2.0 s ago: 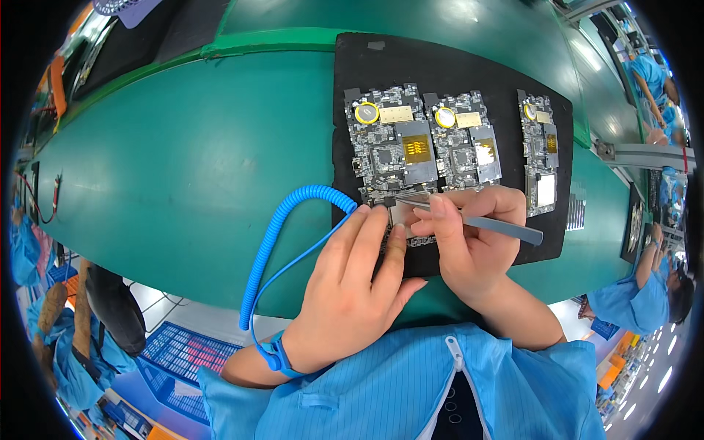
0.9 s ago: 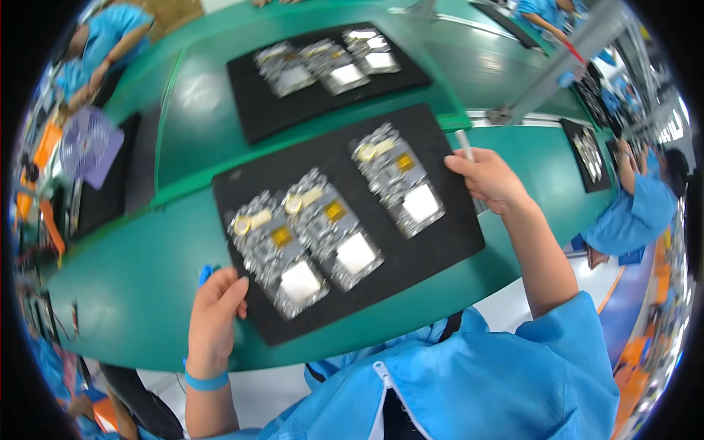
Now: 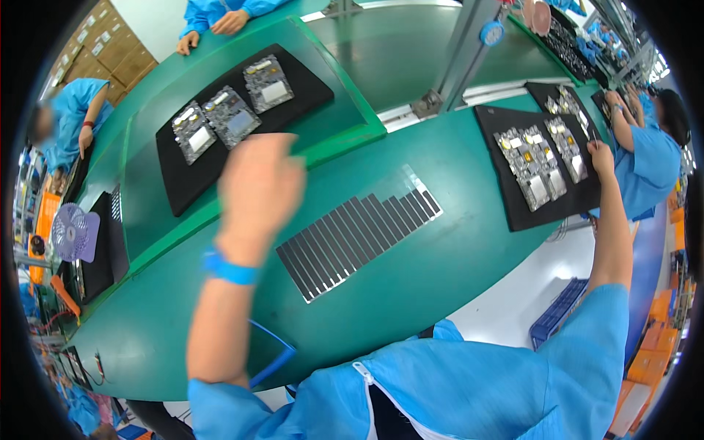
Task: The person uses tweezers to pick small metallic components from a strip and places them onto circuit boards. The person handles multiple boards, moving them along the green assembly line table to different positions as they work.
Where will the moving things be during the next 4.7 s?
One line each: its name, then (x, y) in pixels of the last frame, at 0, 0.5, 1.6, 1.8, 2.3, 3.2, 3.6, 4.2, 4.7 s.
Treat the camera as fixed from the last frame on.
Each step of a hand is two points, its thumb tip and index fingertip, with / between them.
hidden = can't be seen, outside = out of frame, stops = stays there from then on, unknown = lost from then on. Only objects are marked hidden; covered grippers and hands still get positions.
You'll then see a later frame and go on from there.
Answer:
metal tweezers: (521, 158) (483, 157) (454, 164) (455, 167) (362, 186) (342, 196) (342, 196) (337, 216) (334, 226)
black foam tray with three circuit boards: (233, 119) (242, 160) (259, 238) stops
small black adhesive pad: hidden hidden hidden (414, 194) (308, 212) (293, 220) stops
left hand: (295, 165)/(290, 141) (197, 252)/(196, 235) (422, 247)/(421, 205) (422, 247)/(421, 204) (351, 295)/(319, 244) (346, 287)/(318, 245) stops
right hand: (591, 143)/(594, 145) (487, 125)/(470, 156) (436, 160)/(444, 166) (443, 157)/(449, 163) (351, 170)/(360, 179) (326, 184)/(338, 192) (325, 186)/(337, 192) (316, 217)/(329, 212) (308, 225)/(320, 219)

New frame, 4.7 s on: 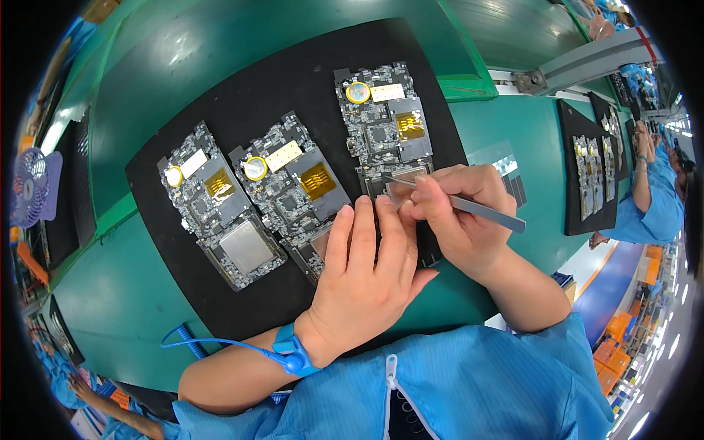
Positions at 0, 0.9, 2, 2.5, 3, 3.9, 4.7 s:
metal tweezers: (454, 201) (534, 160) (412, 191) (391, 199) (391, 222) (392, 262) (532, 156)
small black adhesive pad: hidden (486, 178) (342, 223) (334, 232) (329, 234) (321, 237) hidden
left hand: (425, 271)/(398, 218) (482, 262)/(492, 213) (372, 307)/(347, 266) (381, 305)/(350, 268) (378, 303)/(351, 268) (376, 315)/(351, 273) (485, 264)/(488, 216)
right hand: (412, 189)/(433, 186) (526, 145)/(528, 151) (398, 172)/(420, 171) (366, 184)/(396, 182) unknown

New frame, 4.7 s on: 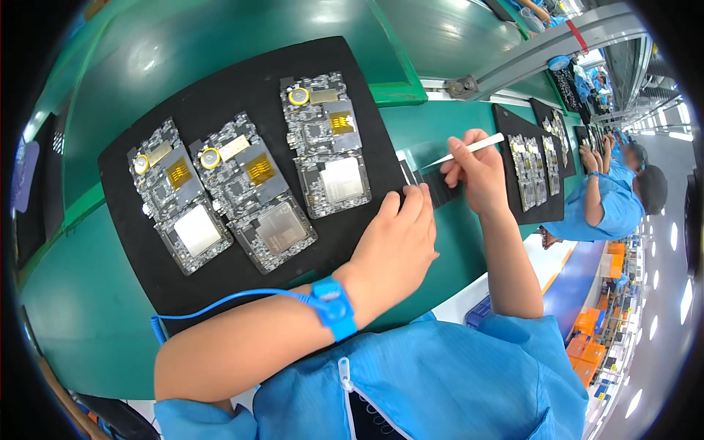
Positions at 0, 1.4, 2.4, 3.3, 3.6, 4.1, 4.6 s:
metal tweezers: (463, 152) (228, 185) (224, 187) (226, 185) (229, 202) (226, 216) (227, 206)
small black adhesive pad: (418, 174) (186, 226) (183, 228) hidden hidden (184, 227) hidden
left hand: (424, 254)/(422, 207) (273, 287)/(220, 252) (272, 287)/(220, 252) (267, 291)/(222, 252) (266, 294)/(219, 246) (271, 296)/(220, 249) (257, 286)/(218, 246)
right hand: (454, 137)/(462, 144) (203, 175)/(230, 169) (202, 178)/(229, 171) (203, 178)/(229, 171) (204, 197)/(226, 187) (202, 218)/(218, 207) (200, 209)/(222, 198)

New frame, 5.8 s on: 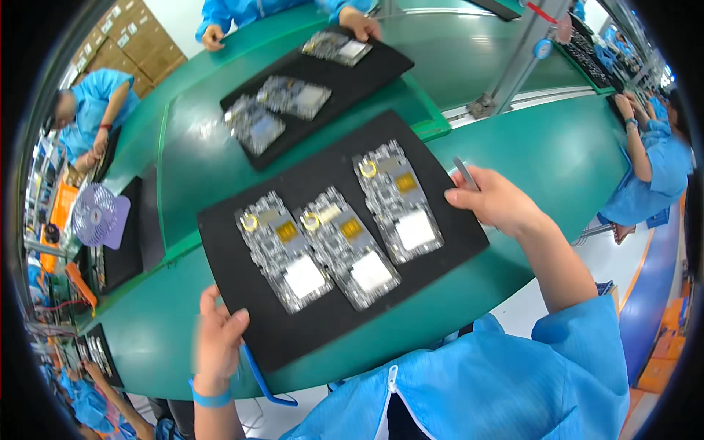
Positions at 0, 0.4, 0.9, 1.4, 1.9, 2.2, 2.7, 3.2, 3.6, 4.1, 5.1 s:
metal tweezers: (471, 183) (615, 186) (574, 172) (501, 154) (506, 161) (498, 161) (471, 152) (396, 151) (397, 152) (396, 153) (410, 187)
black foam tray with three circuit boards: (341, 236) (545, 200) (568, 158) (575, 154) stops
black foam tray with three circuit boards: (308, 93) (308, 93) (311, 116) (317, 112) (323, 221) stops
small black adhesive pad: hidden hidden hidden hidden hidden (472, 184) (429, 180) (362, 191) stops
left hand: (244, 311)/(227, 278) (513, 240)/(489, 206) (316, 182)/(317, 170) (280, 199)/(292, 173) (377, 341)/(397, 312) (479, 240)/(478, 200) (455, 259)/(433, 207) (419, 249)/(382, 209) (420, 249)/(383, 207) (413, 247)/(385, 209) (414, 247)/(384, 211)
right hand: (450, 191)/(452, 182) (601, 187)/(597, 184) (620, 148)/(621, 154) (492, 140)/(490, 156) (491, 156)/(495, 163) (488, 156)/(493, 162) (471, 133)/(472, 144) (384, 140)/(391, 149) (385, 140)/(393, 149) (384, 144)/(394, 150) (388, 197)/(394, 184)

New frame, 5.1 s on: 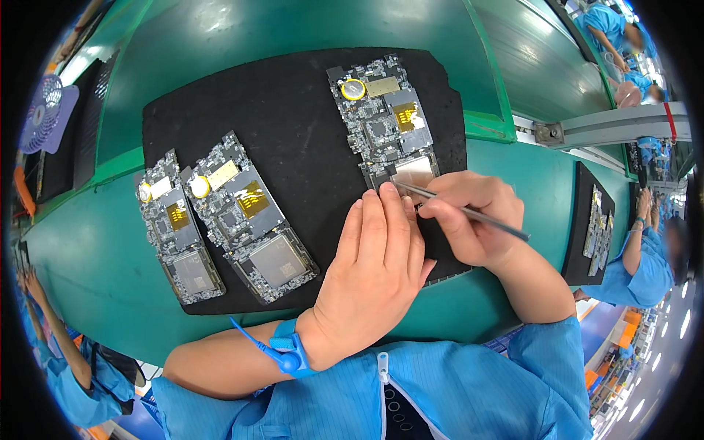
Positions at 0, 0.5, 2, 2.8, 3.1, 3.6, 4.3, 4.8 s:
metal tweezers: (462, 210) (474, 196) (466, 226) (335, 232) (336, 235) (336, 241) (332, 257) (419, 267)
small black adhesive pad: hidden hidden (391, 238) (267, 251) (267, 253) (266, 252) (262, 256) hidden
left hand: (416, 265)/(404, 211) (402, 251)/(409, 200) (360, 328)/(349, 287) (320, 321)/(289, 278) (319, 320)/(287, 277) (318, 320)/(289, 279) (302, 324)/(284, 285) (307, 325)/(291, 284)
right hand: (424, 204)/(443, 194) (444, 187)/(461, 180) (481, 205)/(481, 209) (322, 214)/(349, 214) (324, 218)/(349, 216) (320, 225)/(349, 220) (307, 252)/(334, 241) (423, 256)/(446, 246)

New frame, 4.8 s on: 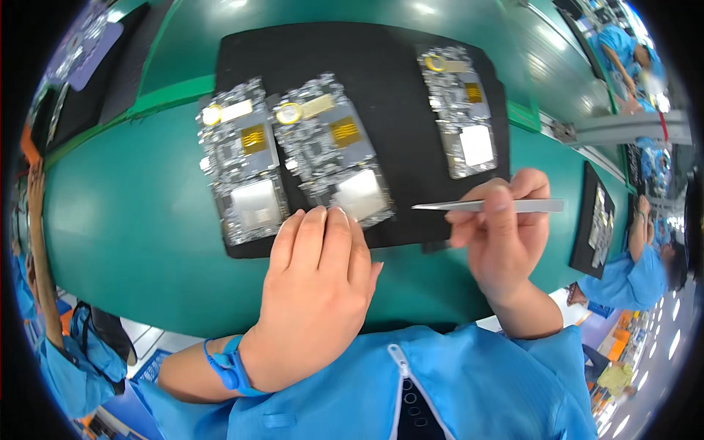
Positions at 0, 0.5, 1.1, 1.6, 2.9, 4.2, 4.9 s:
metal tweezers: (489, 206) (557, 197) (565, 195) (346, 159) (340, 177) hidden (624, 251)
black foam tray with three circuit boards: (365, 141) (365, 141) (365, 141) (365, 141) (365, 141) (365, 141) (570, 234)
small black adhesive pad: hidden (522, 198) (535, 187) (266, 192) hidden hidden hidden
left hand: (367, 274)/(362, 225) (500, 259)/(515, 226) (487, 279)/(502, 245) (338, 281)/(300, 219) (330, 277)/(292, 224) (207, 180)/(215, 163) (580, 249)/(562, 251)
right hand: (496, 193)/(509, 190) (557, 184)/(558, 190) (574, 182)/(570, 189) (333, 140)/(362, 146) (314, 166)/(343, 163) (539, 134)/(526, 134) (613, 253)/(614, 250)

